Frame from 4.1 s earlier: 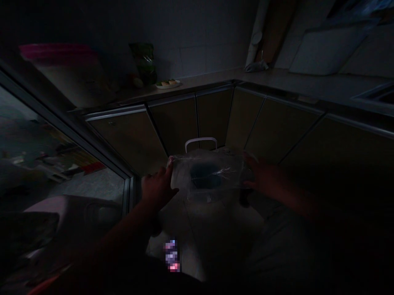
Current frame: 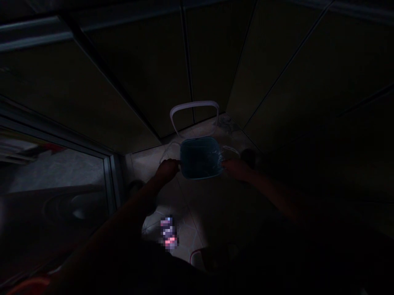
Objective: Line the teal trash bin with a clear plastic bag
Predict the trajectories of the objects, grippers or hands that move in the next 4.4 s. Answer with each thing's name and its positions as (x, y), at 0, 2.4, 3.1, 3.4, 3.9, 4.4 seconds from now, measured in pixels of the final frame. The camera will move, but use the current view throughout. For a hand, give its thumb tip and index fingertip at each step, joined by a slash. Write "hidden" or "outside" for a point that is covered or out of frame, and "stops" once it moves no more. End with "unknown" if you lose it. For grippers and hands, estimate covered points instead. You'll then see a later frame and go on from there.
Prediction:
right hand: (226, 171)/(222, 169) (222, 142)/(222, 146) (222, 141)/(222, 144) (222, 141)/(223, 145) (221, 139)/(222, 143) (218, 140)/(218, 145)

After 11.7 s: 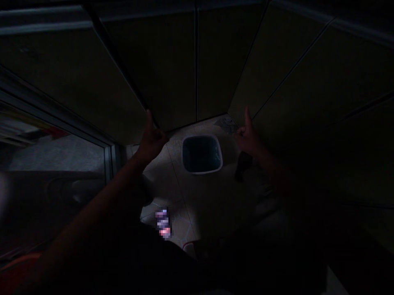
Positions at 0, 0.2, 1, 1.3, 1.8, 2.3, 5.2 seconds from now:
white hinged bin rim: (203, 154) (203, 154) (202, 154) (202, 154) (203, 154) hidden (199, 117)
left hand: (173, 137)/(151, 106) (174, 138)/(157, 112) (184, 172)/(189, 167) (186, 188)/(190, 182) (187, 191)/(191, 183) (184, 185)/(191, 173) (159, 145)/(162, 143)
right hand: (233, 135)/(246, 108) (233, 135)/(246, 111) (214, 172)/(212, 171) (214, 177)/(212, 177) (215, 179)/(212, 180) unknown

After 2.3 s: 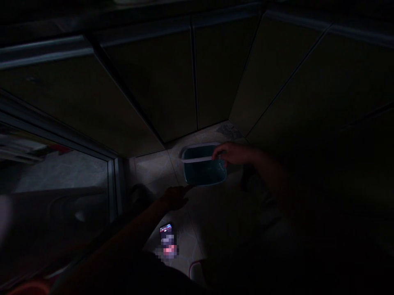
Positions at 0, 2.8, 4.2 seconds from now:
clear plastic bag: (205, 167) (206, 165) (200, 248)
left hand: (187, 199)/(194, 185) (159, 160)/(163, 156) (89, 229)/(96, 201)

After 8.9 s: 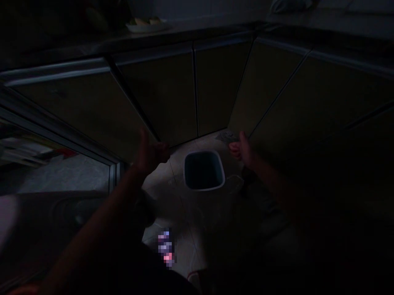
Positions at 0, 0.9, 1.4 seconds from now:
left hand: (151, 130)/(158, 154) (174, 161)/(168, 165) (176, 185)/(176, 182)
right hand: (242, 131)/(241, 155) (217, 150)/(222, 163) (211, 194)/(215, 198)

